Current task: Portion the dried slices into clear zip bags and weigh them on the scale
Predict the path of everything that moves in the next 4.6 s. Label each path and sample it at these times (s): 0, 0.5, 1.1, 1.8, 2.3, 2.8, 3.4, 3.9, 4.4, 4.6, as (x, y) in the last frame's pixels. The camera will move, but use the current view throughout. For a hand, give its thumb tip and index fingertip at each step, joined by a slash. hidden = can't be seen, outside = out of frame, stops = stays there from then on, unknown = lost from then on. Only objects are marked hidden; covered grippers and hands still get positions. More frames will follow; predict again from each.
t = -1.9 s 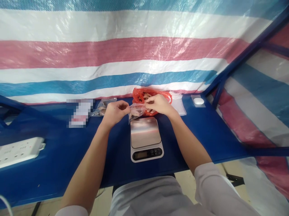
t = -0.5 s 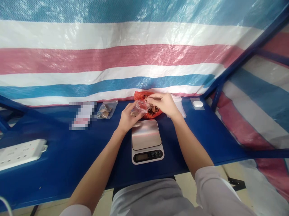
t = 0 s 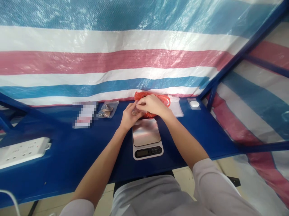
clear zip bag: (136, 111) (138, 107) (142, 98) (150, 92) (150, 92) (149, 91) (150, 90) stops
left hand: (144, 112)/(140, 100) (133, 107)/(129, 101) (136, 99)/(128, 92) (147, 90)/(144, 82) (148, 89)/(147, 84) (151, 86)/(151, 84) (150, 83)/(148, 83) (149, 84)/(146, 83) (150, 81)/(148, 83) (149, 84)/(148, 85)
right hand: (139, 105)/(140, 111) (139, 99)/(136, 100) (156, 92)/(154, 91) (161, 90)/(158, 92) (159, 94)/(157, 95) (158, 96)/(156, 96) stops

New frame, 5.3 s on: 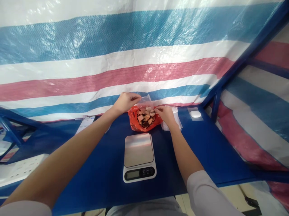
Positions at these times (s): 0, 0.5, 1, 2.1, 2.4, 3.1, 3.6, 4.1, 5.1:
clear zip bag: (145, 105) (145, 104) (145, 104) (143, 107) (143, 107) (142, 105) (141, 106) (140, 111) (161, 120)
left hand: (142, 99)/(142, 101) (140, 98)/(141, 100) (141, 100)/(141, 101) (139, 100)/(139, 103) (139, 101)/(138, 103) (134, 99)/(134, 102) (131, 101)/(131, 103) (136, 106)/(135, 109) (155, 128)/(152, 125)
right hand: (155, 110)/(154, 110) (154, 111)/(152, 112) (155, 109)/(153, 109) (153, 112)/(152, 112) (152, 114)/(152, 114) (151, 113)/(151, 114) (152, 111)/(154, 112) (154, 111)/(155, 111) (168, 111)/(169, 108)

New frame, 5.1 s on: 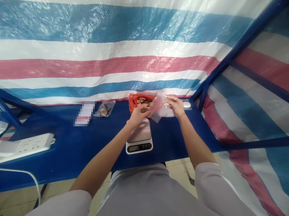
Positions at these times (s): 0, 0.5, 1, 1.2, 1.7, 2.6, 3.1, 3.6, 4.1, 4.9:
clear zip bag: (158, 106) (170, 107) (166, 106) stops
left hand: (153, 112)/(150, 111) (165, 118)/(167, 116) (166, 120)/(169, 118) (167, 121)/(169, 117) (168, 122)/(169, 117) (170, 121)/(168, 115) (167, 118)/(166, 113) (136, 118)/(136, 113) (122, 124)/(121, 116) (116, 119)/(117, 113)
right hand: (165, 99)/(165, 97) (172, 99)/(173, 98) (165, 99)/(165, 98) (167, 99)/(165, 97) (167, 105)/(163, 104) (165, 106)/(162, 104) (169, 110)/(166, 108) (159, 120)/(158, 116) (155, 122)/(155, 117) (155, 122)/(154, 116)

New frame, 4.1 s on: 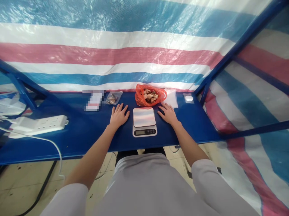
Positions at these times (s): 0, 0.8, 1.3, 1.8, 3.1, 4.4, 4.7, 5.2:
clear zip bag: (113, 98) (113, 98) (114, 96) (115, 95) (139, 100) (137, 103) stops
left hand: (128, 111)/(127, 105) (123, 105)/(123, 101) (116, 99)/(118, 97) (116, 100)/(119, 97) (133, 102)/(133, 102) (137, 93)/(137, 98) (140, 93)/(139, 97) (141, 95)/(139, 99)
right hand: (158, 111)/(158, 107) (158, 112)/(158, 107) (158, 111)/(158, 107) (158, 111)/(158, 107) (144, 96)/(143, 95) (138, 98)/(137, 97) (140, 97)/(139, 98) (140, 98)/(140, 101)

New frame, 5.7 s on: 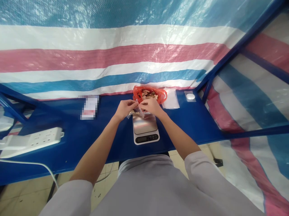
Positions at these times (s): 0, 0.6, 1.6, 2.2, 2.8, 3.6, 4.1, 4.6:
clear zip bag: (138, 111) (138, 112) (138, 110) (136, 107) (136, 106) (132, 106) (134, 105) (138, 99)
left hand: (139, 103)/(138, 105) (139, 105)/(138, 107) (141, 103)/(138, 106) (132, 104)/(129, 105) (132, 103)/(130, 105) (136, 111)/(131, 99) (134, 113)/(133, 102) (134, 107)/(132, 102)
right hand: (139, 105)/(139, 107) (140, 106)/(140, 108) (141, 105)/(140, 106) (142, 101)/(142, 102) (141, 102)/(141, 103) (135, 102)/(134, 102) (138, 99)/(136, 99) (149, 94)/(147, 95)

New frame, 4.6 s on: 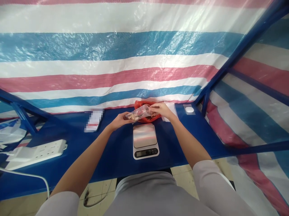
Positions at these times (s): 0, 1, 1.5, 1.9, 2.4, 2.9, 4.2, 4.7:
clear zip bag: (139, 113) (141, 104) (136, 105) (136, 103) (138, 101) (142, 100) (146, 100) (148, 100)
left hand: (135, 121)/(134, 116) (137, 107)/(134, 104) (133, 107)/(131, 104) (132, 103)/(131, 101) (136, 102)/(136, 101) (138, 99)/(138, 100) (143, 95)/(142, 97) (145, 94)/(145, 96)
right hand: (149, 109)/(148, 110) (152, 101)/(151, 102) (145, 104)/(143, 105) (144, 103)/(142, 104) (147, 102)/(146, 104) (149, 103)/(149, 104) (155, 104)/(155, 104) (156, 104)/(156, 104)

